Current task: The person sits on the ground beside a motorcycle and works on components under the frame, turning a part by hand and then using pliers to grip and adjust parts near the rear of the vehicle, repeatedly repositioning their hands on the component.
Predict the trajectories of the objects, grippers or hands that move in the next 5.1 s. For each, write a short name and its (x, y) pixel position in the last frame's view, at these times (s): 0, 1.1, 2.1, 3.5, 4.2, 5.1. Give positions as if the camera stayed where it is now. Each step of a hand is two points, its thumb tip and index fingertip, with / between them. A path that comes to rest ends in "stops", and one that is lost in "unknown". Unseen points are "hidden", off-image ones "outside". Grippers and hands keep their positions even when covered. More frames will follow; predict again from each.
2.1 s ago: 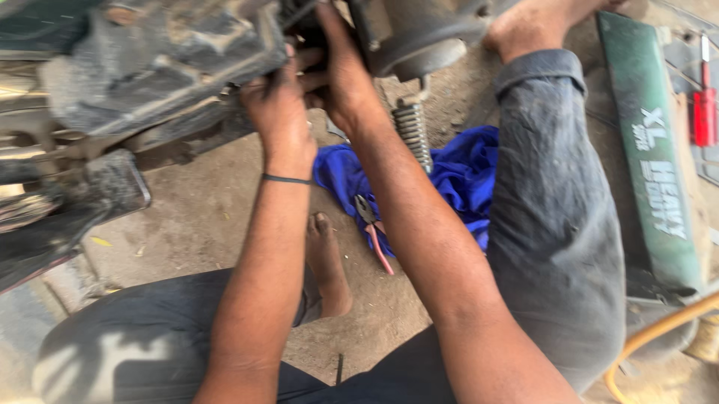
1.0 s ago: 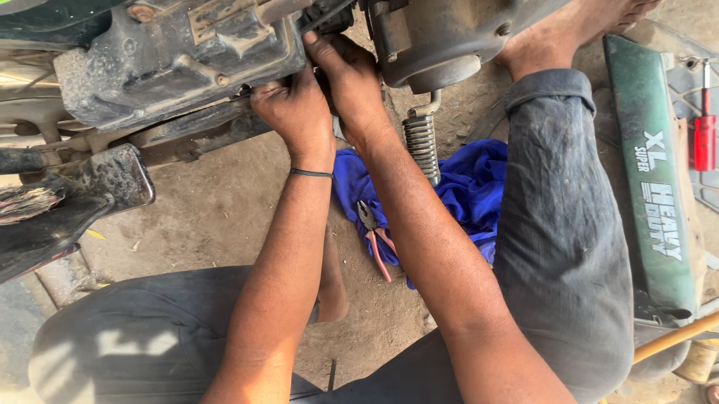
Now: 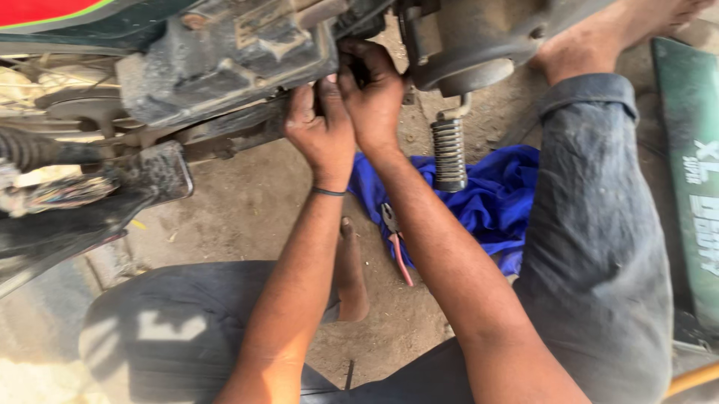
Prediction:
left hand: (327, 76)/(323, 66) (340, 75)/(339, 72) (343, 87)/(340, 61) (344, 97)/(330, 52) (346, 109)/(324, 55) (340, 94)/(334, 56)
right hand: (341, 62)/(345, 41) (352, 72)/(356, 49) (353, 71)/(350, 57) (353, 61)/(350, 51) stops

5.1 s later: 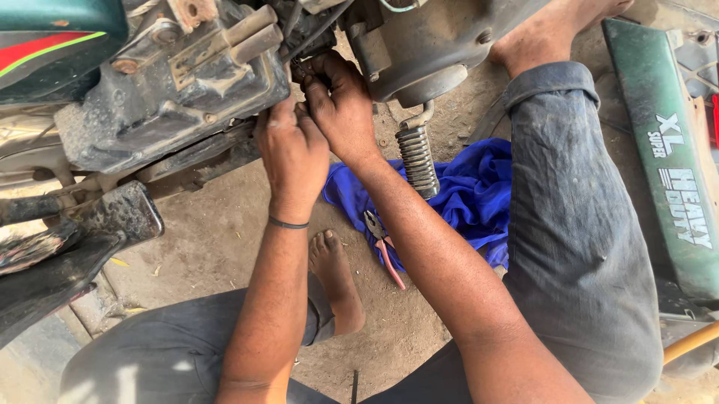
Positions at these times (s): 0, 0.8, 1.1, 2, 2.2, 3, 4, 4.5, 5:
left hand: (300, 114)/(288, 76) (298, 109)/(290, 79) (301, 112)/(293, 67) (297, 81)/(294, 75) (297, 77)/(291, 70) (286, 101)/(291, 95) (286, 91)/(288, 83) (285, 88)/(288, 81) (288, 89)/(295, 83)
right hand: (311, 78)/(309, 70) (309, 84)/(306, 79) (310, 81)/(309, 70) (304, 85)/(308, 86) (305, 88)/(306, 81) (311, 86)/(308, 66) (307, 85)/(304, 64) (303, 88)/(298, 65) (310, 82)/(305, 71)

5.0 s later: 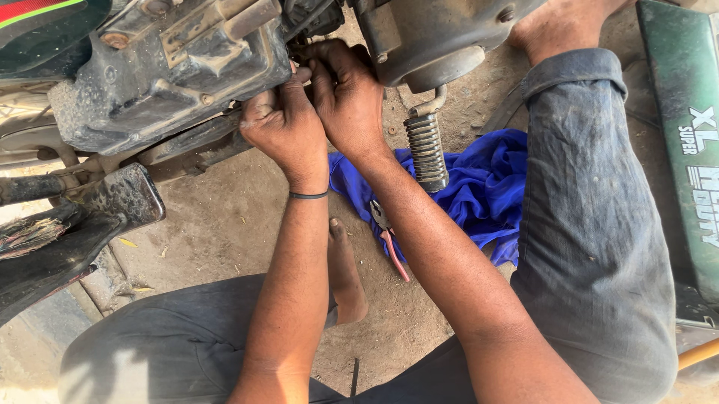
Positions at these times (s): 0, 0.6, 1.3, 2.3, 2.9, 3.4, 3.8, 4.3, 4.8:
left hand: (292, 71)/(300, 65) (297, 68)/(300, 69) (298, 74)/(297, 70) (315, 77)/(299, 61) (312, 70)/(308, 85) (311, 67)/(308, 88) (306, 59)/(294, 67) (303, 62)/(297, 49) (299, 65)/(297, 48)
right hand: (316, 64)/(311, 52) (318, 62)/(311, 49) (317, 57)/(317, 49) (306, 60)/(306, 49) (329, 63)/(303, 46) (322, 60)/(328, 91) (336, 52)/(307, 49) (325, 56)/(317, 43) (310, 59)/(310, 59)

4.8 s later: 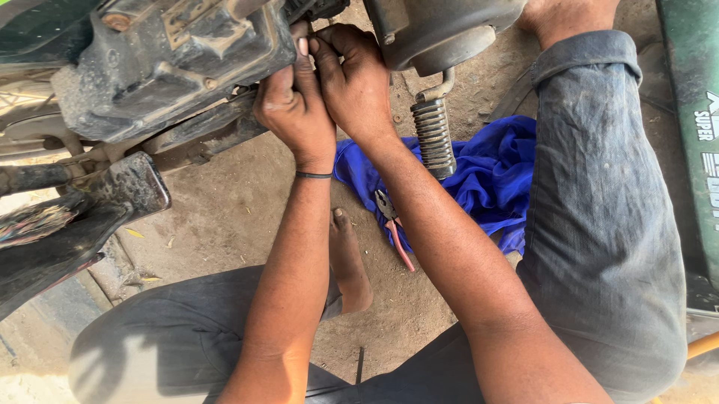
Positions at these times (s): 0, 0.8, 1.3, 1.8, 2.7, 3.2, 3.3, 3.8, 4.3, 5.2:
left hand: (304, 49)/(301, 32) (300, 53)/(293, 38) (303, 55)/(299, 38) (305, 61)/(301, 44) (297, 58)/(296, 42) (300, 58)/(298, 42) (300, 58)/(296, 43) (304, 55)/(298, 37) (318, 51)/(305, 32) (334, 67)/(316, 45)
right hand: (314, 43)/(315, 43) (319, 36)/(329, 41) (314, 45)/(326, 44) (304, 51)/(311, 46) (312, 45)/(319, 33) (303, 44)/(307, 32) (303, 45)/(308, 33) (306, 44)/(309, 30) (310, 51)/(308, 39) (312, 44)/(315, 31)

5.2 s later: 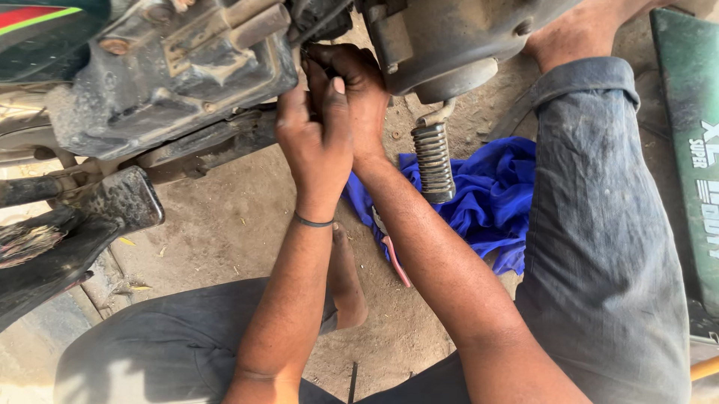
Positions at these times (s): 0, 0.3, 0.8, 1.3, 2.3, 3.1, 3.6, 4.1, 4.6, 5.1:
left hand: (335, 89)/(318, 66) (336, 94)/(315, 82) (338, 91)/(298, 50) (340, 95)/(300, 49) (334, 94)/(303, 53) (340, 94)/(297, 56) (312, 87)/(316, 79) (309, 112)/(286, 68) (320, 101)/(292, 64) (317, 112)/(290, 61)
right hand: (313, 65)/(316, 52) (311, 66)/(315, 56) (310, 73)/(315, 66) (313, 77)/(320, 64) (311, 71)/(323, 65) (306, 76)/(312, 66) (319, 68)/(322, 63) (313, 78)/(312, 69) stops

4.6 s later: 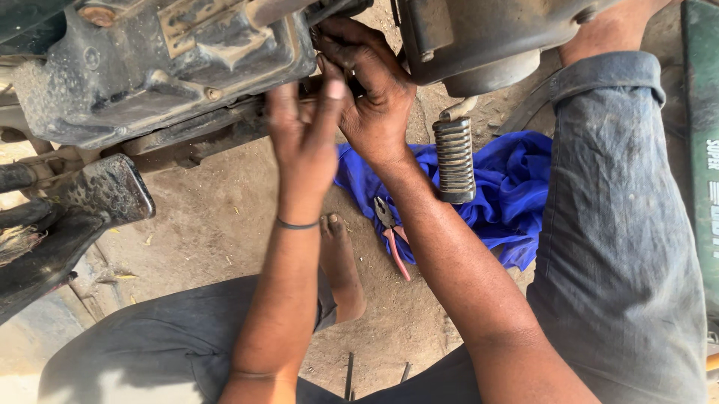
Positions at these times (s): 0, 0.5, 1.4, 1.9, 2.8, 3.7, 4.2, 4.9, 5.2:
left hand: (332, 88)/(300, 44) (329, 101)/(298, 41) (323, 47)/(331, 55) (326, 41)/(331, 55) (323, 63)/(319, 59) (328, 66)/(322, 52) (325, 50)/(337, 85) (317, 45)/(329, 28) (316, 40)/(321, 27)
right hand: (320, 58)/(324, 47) (327, 58)/(328, 51) (334, 57)/(339, 47) (336, 53)/(335, 44) (332, 38)/(334, 39) (330, 38)/(325, 31) (367, 58)/(357, 52) (364, 157)/(365, 153) (385, 230)/(390, 212)

